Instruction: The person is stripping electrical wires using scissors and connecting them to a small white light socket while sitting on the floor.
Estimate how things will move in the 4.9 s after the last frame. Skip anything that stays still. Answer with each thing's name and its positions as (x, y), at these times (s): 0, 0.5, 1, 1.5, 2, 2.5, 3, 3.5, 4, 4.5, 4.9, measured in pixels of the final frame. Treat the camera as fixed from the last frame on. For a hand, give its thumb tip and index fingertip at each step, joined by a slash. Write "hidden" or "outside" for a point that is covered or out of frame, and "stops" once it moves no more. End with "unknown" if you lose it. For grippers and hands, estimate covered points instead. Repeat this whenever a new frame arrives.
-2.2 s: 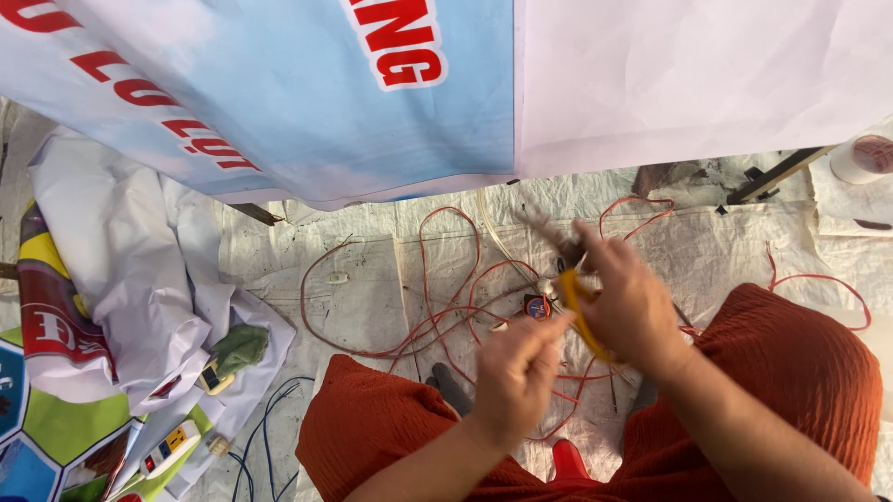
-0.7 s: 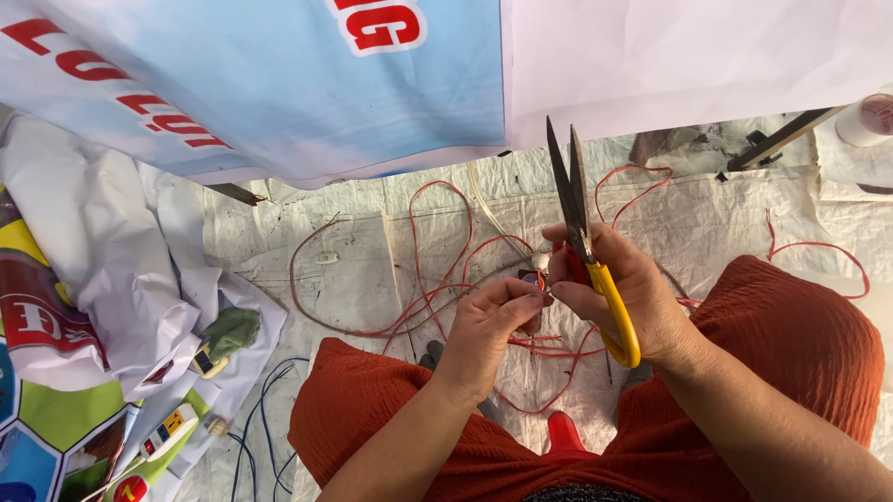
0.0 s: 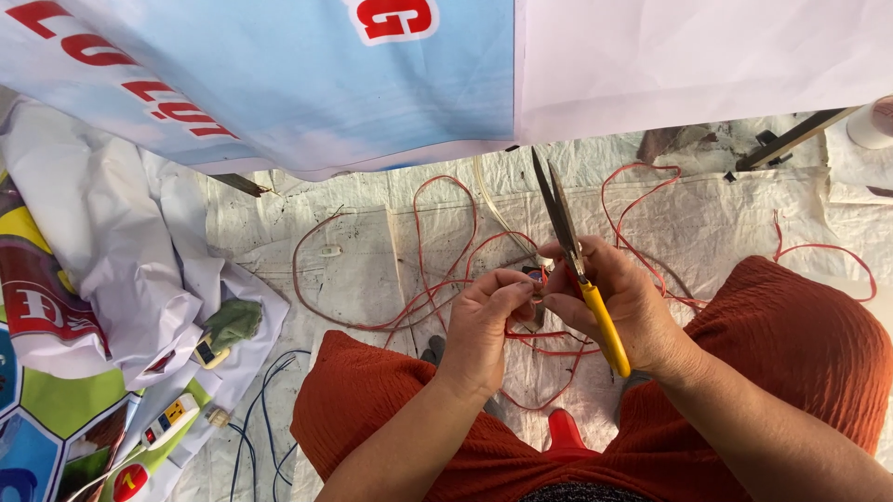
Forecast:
scissors with yellow and red handles: (580, 272) (605, 261) (571, 293) (530, 312) (530, 318) (529, 312) (531, 311) (532, 309) (540, 280) (559, 275) (590, 266)
red electrical wire: (539, 287) (544, 286) (524, 276) (487, 277) (501, 276) (495, 276) (499, 278) (506, 277) (465, 282) (451, 266) (447, 265)
left hand: (529, 289)/(535, 284) (537, 289)/(540, 282) (507, 284)/(512, 279) (493, 282)/(494, 275) (497, 279)/(497, 277) (493, 283)/(494, 273) (500, 289)/(500, 278) (496, 284)/(499, 281) (450, 251)/(462, 247) (439, 250)/(451, 234) (464, 280)/(448, 233)
right hand: (547, 307)/(551, 248) (560, 291)/(565, 237) (558, 359)/(557, 245) (541, 371)/(538, 248) (537, 353)/(534, 263) (540, 378)/(534, 250) (539, 368)/(534, 248) (533, 334)/(536, 261) (551, 290)/(575, 224) (599, 262)/(610, 224) (604, 252)/(629, 228)

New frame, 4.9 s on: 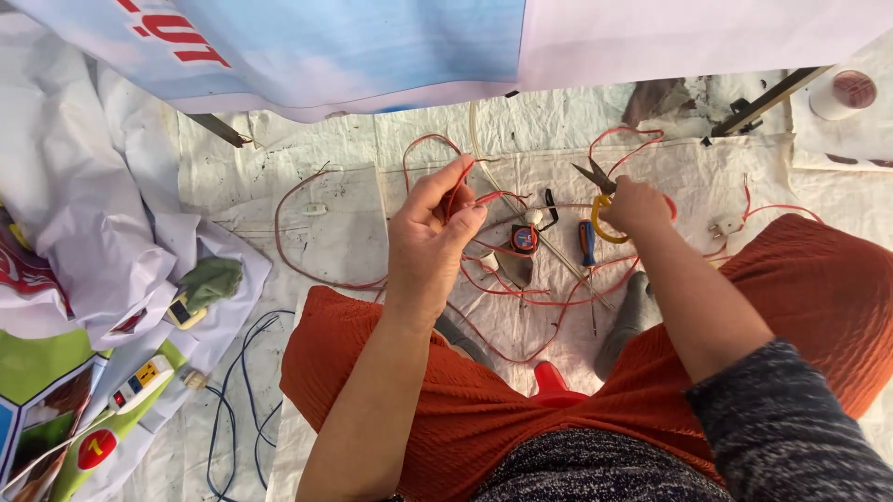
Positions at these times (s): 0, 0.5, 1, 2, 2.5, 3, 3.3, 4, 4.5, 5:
scissors with yellow and red handles: (611, 195) (596, 215) (596, 214) (613, 199) stops
red electrical wire: (467, 192) (481, 200) (489, 201) (479, 194) (483, 180) (504, 177) (538, 187) (573, 149) (567, 145) (572, 137)
white light socket: (488, 261) (488, 261) hidden hidden (521, 140) (500, 114) (510, 131) (489, 117) (501, 129) (503, 125)
left hand: (486, 207)/(468, 159) (489, 214)/(487, 173) (503, 218)/(499, 177) (475, 201)/(486, 166) (479, 186)/(476, 164) (515, 190)/(494, 191) (508, 196)/(513, 124) (475, 142)/(481, 132) (486, 155)/(488, 140) (485, 150)/(491, 140)
right hand: (598, 210)/(623, 186) (597, 233)/(607, 216) (601, 229)/(600, 233) (512, 276)/(509, 273) (517, 215)/(518, 156) (515, 151)/(492, 142) (541, 165)/(511, 166) (544, 177)/(531, 85) (539, 173)/(525, 74) (544, 159)/(527, 65)

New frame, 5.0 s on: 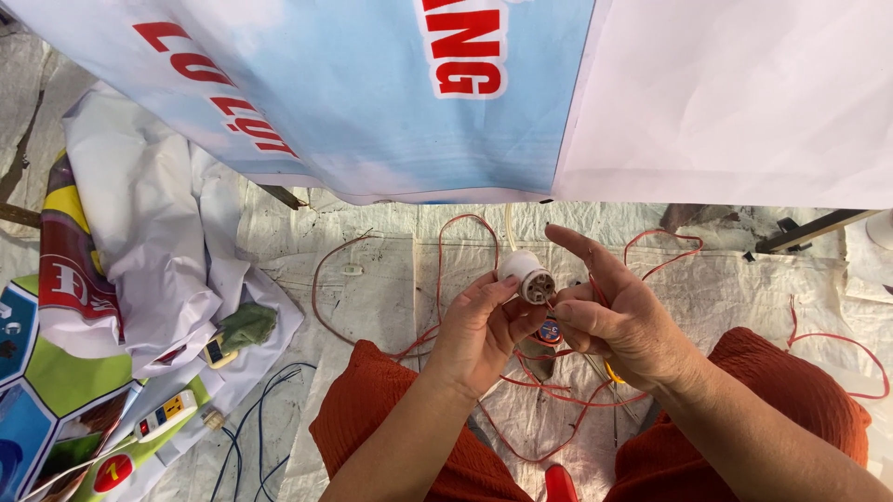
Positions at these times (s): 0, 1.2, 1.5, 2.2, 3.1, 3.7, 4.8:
red electrical wire: (586, 296) (580, 304) (579, 304) (578, 297) (578, 287) (569, 291) (551, 308)
white light socket: (527, 276) (526, 280) (527, 282) (526, 284) (529, 314) (507, 281) (521, 284)
left hand: (511, 284)/(518, 274) (509, 282)/(520, 275) (507, 282)/(520, 275) (514, 288)/(519, 271) (531, 325)/(531, 289) (513, 296)/(492, 252) (506, 281)/(510, 286)
right hand: (560, 313)/(554, 226) (569, 304)/(559, 219) (563, 307)/(554, 222) (560, 314)/(547, 231) (572, 300)/(553, 286) (572, 304)/(564, 279) (546, 318)/(551, 301)

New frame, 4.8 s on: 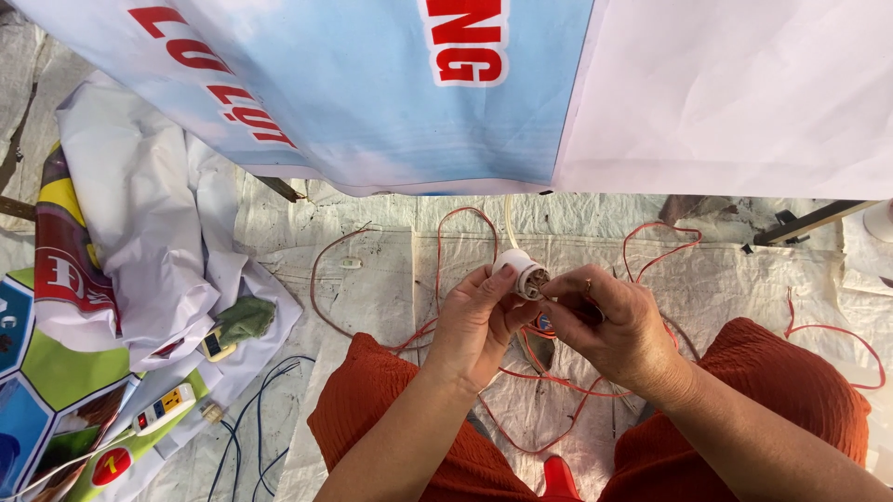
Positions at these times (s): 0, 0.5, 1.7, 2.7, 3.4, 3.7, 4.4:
red electrical wire: (551, 297) (551, 297) (552, 290) (543, 286) (543, 292) (540, 279) (539, 292)
white light socket: (520, 273) (522, 273) (498, 298) (499, 296) (510, 306) (484, 291) (511, 264)
left hand: (506, 270)/(510, 275) (508, 270)/(509, 278) (489, 262)/(492, 267) (533, 285)/(530, 297) (530, 291)/(527, 315) (471, 246)/(493, 256) (483, 255)/(513, 253)
right hand: (546, 307)/(551, 290) (549, 302)/(552, 288) (553, 300)/(554, 276) (547, 311)/(540, 264) (545, 315)/(545, 268) (552, 295)/(557, 284) (541, 305)/(548, 294)

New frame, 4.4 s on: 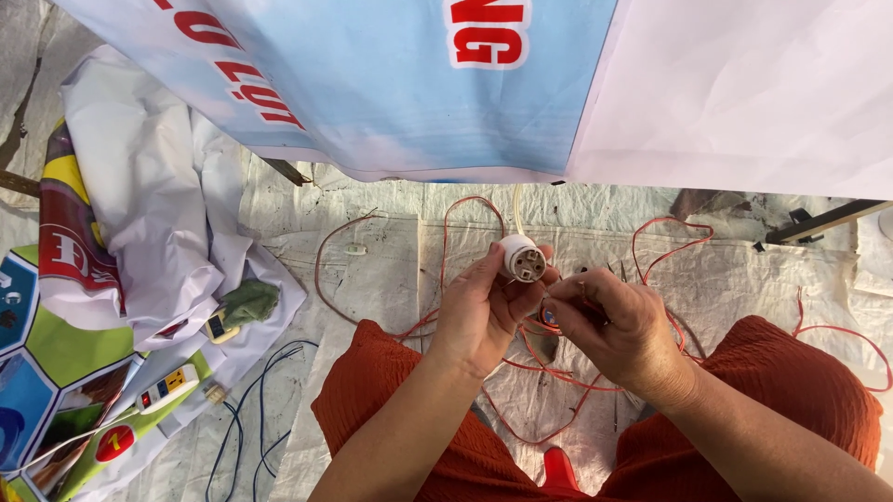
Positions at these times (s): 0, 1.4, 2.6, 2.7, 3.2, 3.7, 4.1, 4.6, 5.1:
red electrical wire: (550, 289) (548, 285) (562, 284) (562, 287) (572, 287) (571, 279) (573, 270) (577, 259) (569, 270)
white light socket: (520, 259) (516, 257) (528, 263) (531, 265) (541, 269) (530, 266) (516, 255) (497, 241) (491, 240)
left hand: (493, 250)/(523, 249) (497, 251)/(510, 238) (527, 262)/(523, 257) (539, 269)/(529, 261) (497, 252)/(521, 243) (508, 266)/(509, 258) (504, 261)/(507, 255) (484, 246)/(489, 241) (476, 241)/(482, 236)
right hand: (551, 302)/(558, 290) (554, 298)/(560, 290) (560, 305)/(569, 248) (560, 306)/(564, 243) (555, 300)/(558, 246) (560, 291)/(571, 240) (610, 256)/(642, 218) (636, 245)/(625, 222) (616, 258)/(601, 237)

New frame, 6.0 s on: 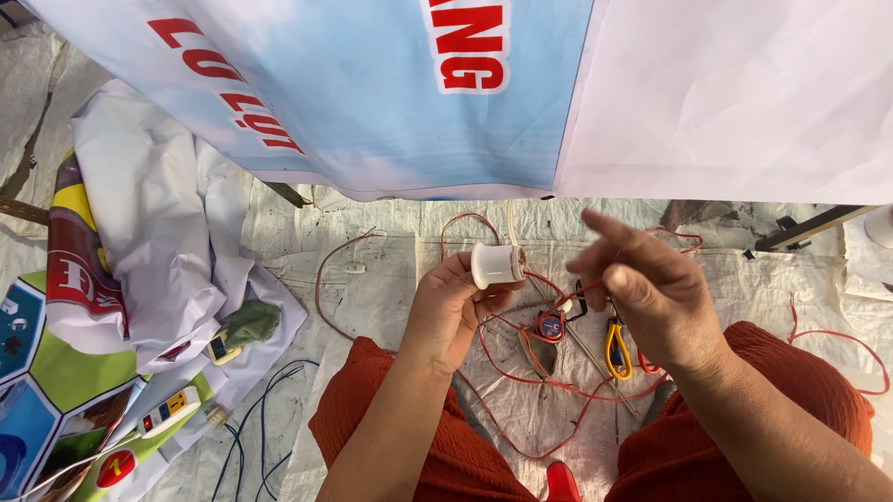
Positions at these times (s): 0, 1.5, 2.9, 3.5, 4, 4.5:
red electrical wire: (561, 291) (560, 314) (560, 319) stops
white light socket: (497, 264) (515, 292) (521, 309) (525, 314) (524, 314) (521, 306)
left hand: (485, 266)/(490, 258) (495, 287)/(508, 274) (509, 303)/(508, 298) (511, 307)/(510, 303) (513, 307)/(512, 303) (508, 301)/(507, 295)
right hand: (608, 268)/(587, 218) (575, 308)/(572, 313) (570, 316)/(579, 329) (566, 334)/(564, 342) (569, 325)/(565, 331) (558, 313)/(554, 311)

